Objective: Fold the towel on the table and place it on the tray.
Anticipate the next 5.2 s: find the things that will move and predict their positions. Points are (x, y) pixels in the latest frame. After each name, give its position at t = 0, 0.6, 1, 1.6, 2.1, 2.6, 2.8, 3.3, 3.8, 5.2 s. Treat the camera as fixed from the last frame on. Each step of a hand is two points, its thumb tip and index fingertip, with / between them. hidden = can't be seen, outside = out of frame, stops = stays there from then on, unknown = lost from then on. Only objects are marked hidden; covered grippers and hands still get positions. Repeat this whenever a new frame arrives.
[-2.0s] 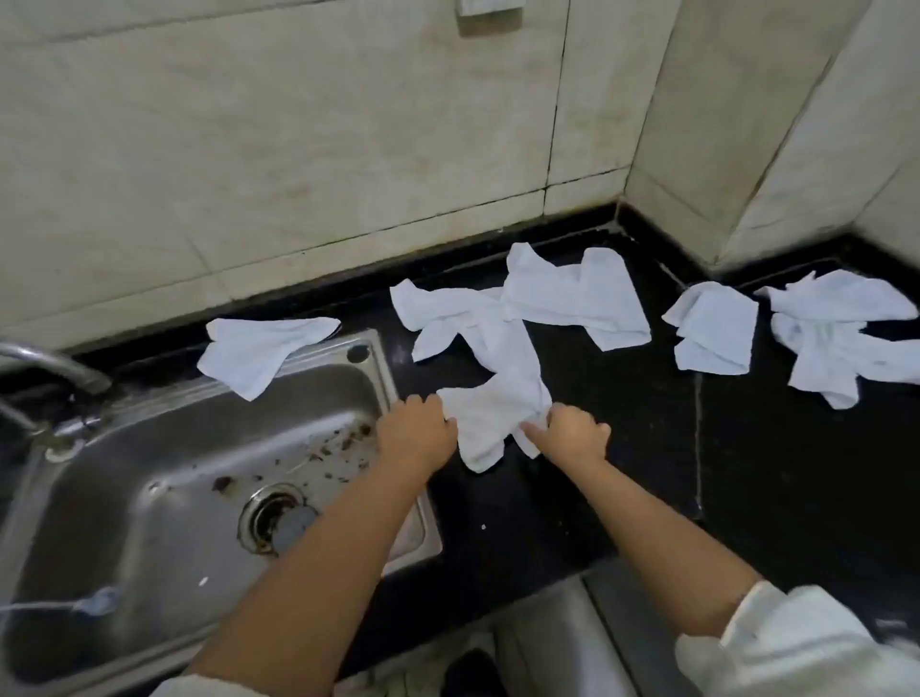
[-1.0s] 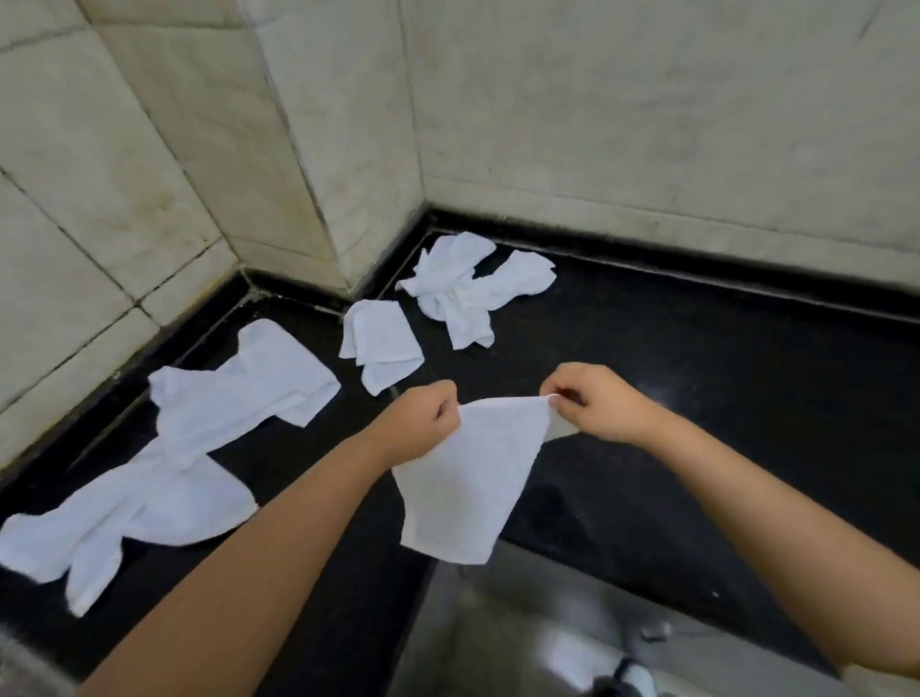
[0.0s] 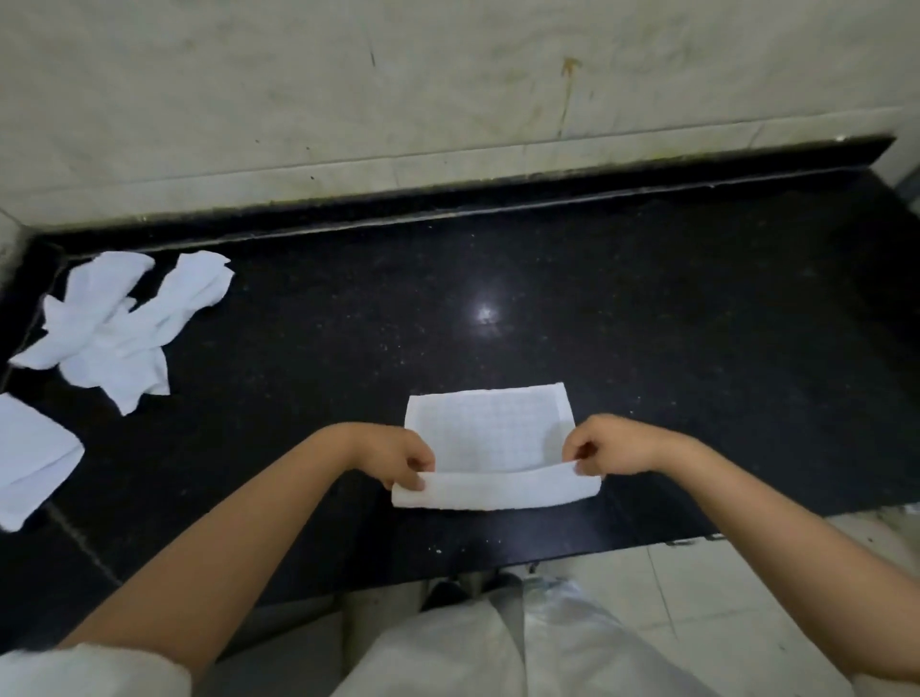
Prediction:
small white towel: (493, 448) (486, 426) (487, 430) (476, 330) (478, 399) (462, 395) (422, 397) (418, 397) (410, 405) outside
left hand: (422, 480)/(419, 485) (417, 391)/(415, 391) (423, 401)/(421, 402) (401, 383)/(407, 374) (423, 418)/(416, 410) (420, 410)/(397, 374) (381, 411)/(353, 383) (333, 448)/(317, 424) (360, 458)/(366, 444) outside
right hand: (578, 466)/(568, 470) (563, 384)/(553, 381) (559, 384)/(552, 389) (579, 362)/(559, 347) (560, 413)/(577, 407) (536, 395)/(535, 398) (457, 384)/(454, 390) (428, 469)/(409, 454) (452, 462)/(424, 447) outside

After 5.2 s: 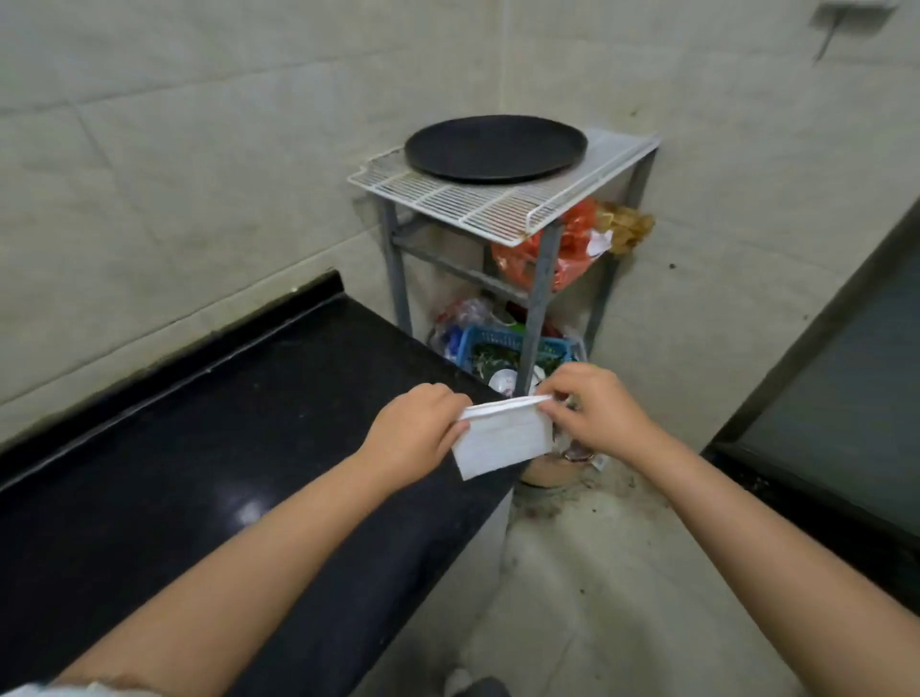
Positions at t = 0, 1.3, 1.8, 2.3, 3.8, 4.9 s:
small white towel: (503, 435) (545, 105) (558, 105) hidden hidden hidden
left hand: (463, 428)/(455, 433) (509, 152)/(498, 159) (410, 194)/(379, 193) outside unknown
right hand: (533, 399)/(535, 404) (540, 149)/(530, 149) (448, 157)/(421, 149) outside unknown

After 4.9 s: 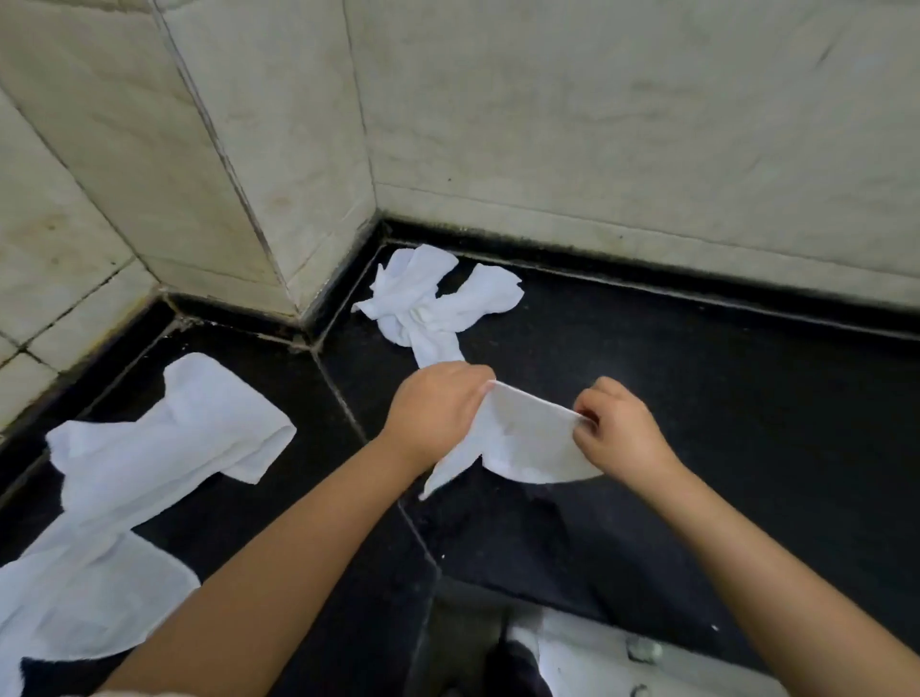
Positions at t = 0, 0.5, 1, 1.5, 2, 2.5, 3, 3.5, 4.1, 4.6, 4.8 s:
small white towel: (517, 435) (726, 388) (691, 514) (680, 499) (673, 501) (715, 426) (683, 485) (686, 489) (665, 470) (648, 463) (638, 468)
left hand: (486, 379)/(477, 401) (688, 301)/(676, 307) (623, 514)/(612, 522) (627, 427)/(624, 426) (609, 424)/(609, 420) (653, 388)/(643, 394) (598, 508)/(597, 517) (626, 470)/(617, 430) (598, 458)/(588, 419) (515, 492)/(503, 457) (517, 492)/(505, 460)
right hand: (582, 419)/(571, 425) (900, 367)/(875, 352) (803, 572)/(784, 573) (790, 490)/(775, 491) (779, 483)/(759, 469) (825, 457)/(825, 450) (786, 579)/(781, 559) (784, 531)/(805, 545) (710, 463)/(717, 468) (624, 478)/(621, 489) (606, 507)/(609, 509)

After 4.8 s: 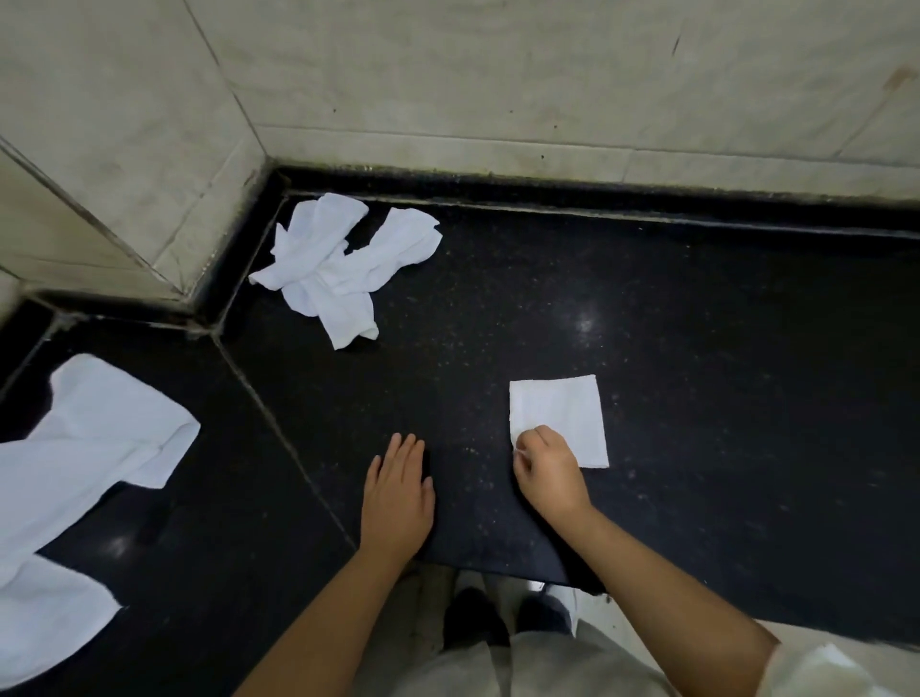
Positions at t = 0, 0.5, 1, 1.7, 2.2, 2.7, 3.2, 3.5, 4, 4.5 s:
small white towel: (559, 417) (551, 423) (557, 421) (754, 516) outside outside outside outside outside outside
left hand: (426, 464)/(417, 430) (504, 474)/(511, 481) (508, 493)/(525, 475) (699, 480)/(726, 469) outside outside unknown
right hand: (525, 464)/(525, 466) (616, 516)/(590, 477) (611, 493)/(592, 480) (818, 537)/(790, 513) outside unknown

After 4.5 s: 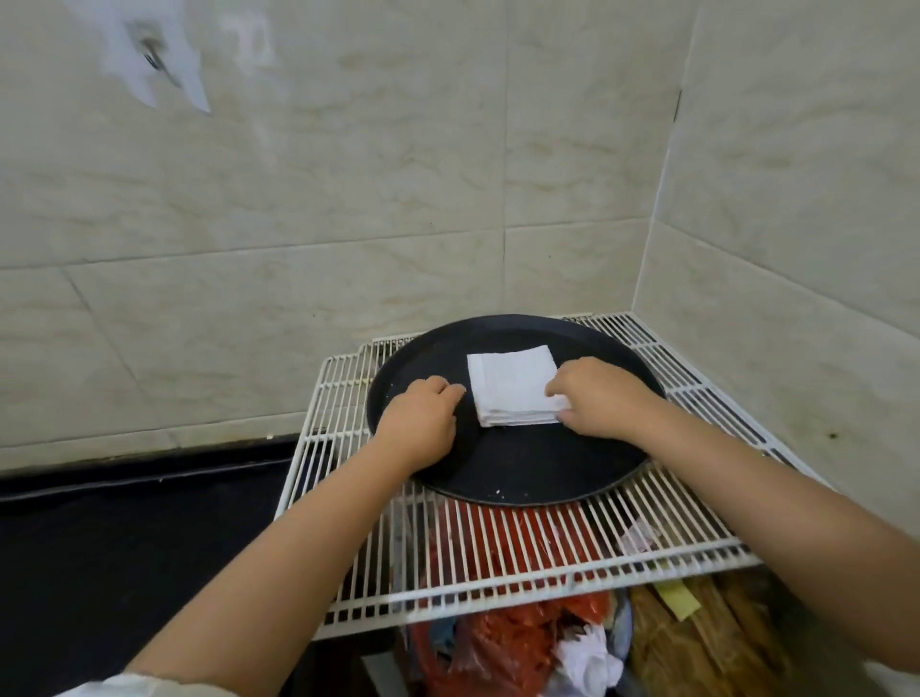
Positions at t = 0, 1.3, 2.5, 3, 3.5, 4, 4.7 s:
left hand: (456, 407)/(462, 373) outside outside outside outside outside outside
right hand: (553, 406)/(545, 395) outside outside outside outside outside outside

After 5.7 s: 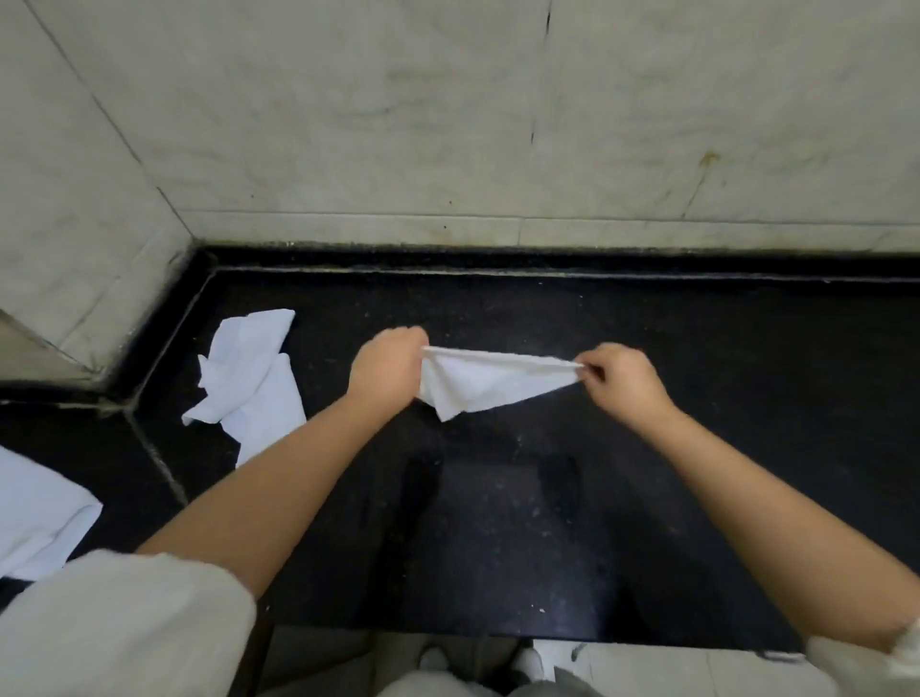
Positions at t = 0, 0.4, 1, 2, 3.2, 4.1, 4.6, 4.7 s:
small white towel: (489, 379) (520, 348) (522, 487) (519, 419) (507, 462) (453, 458) stops
left hand: (414, 344)/(417, 345) (428, 351)/(433, 350) (443, 451)/(442, 452) (442, 381)/(443, 378) (449, 465)/(432, 425) (373, 528)/(365, 518) (457, 506)/(456, 460) (457, 506)/(457, 460)
right hand: (584, 366)/(572, 361) (625, 377)/(615, 376) (607, 461)/(600, 463) (613, 410)/(601, 410) (593, 482)/(590, 484) (442, 502)/(431, 474) (524, 560)/(506, 526) (523, 561)/(507, 526)

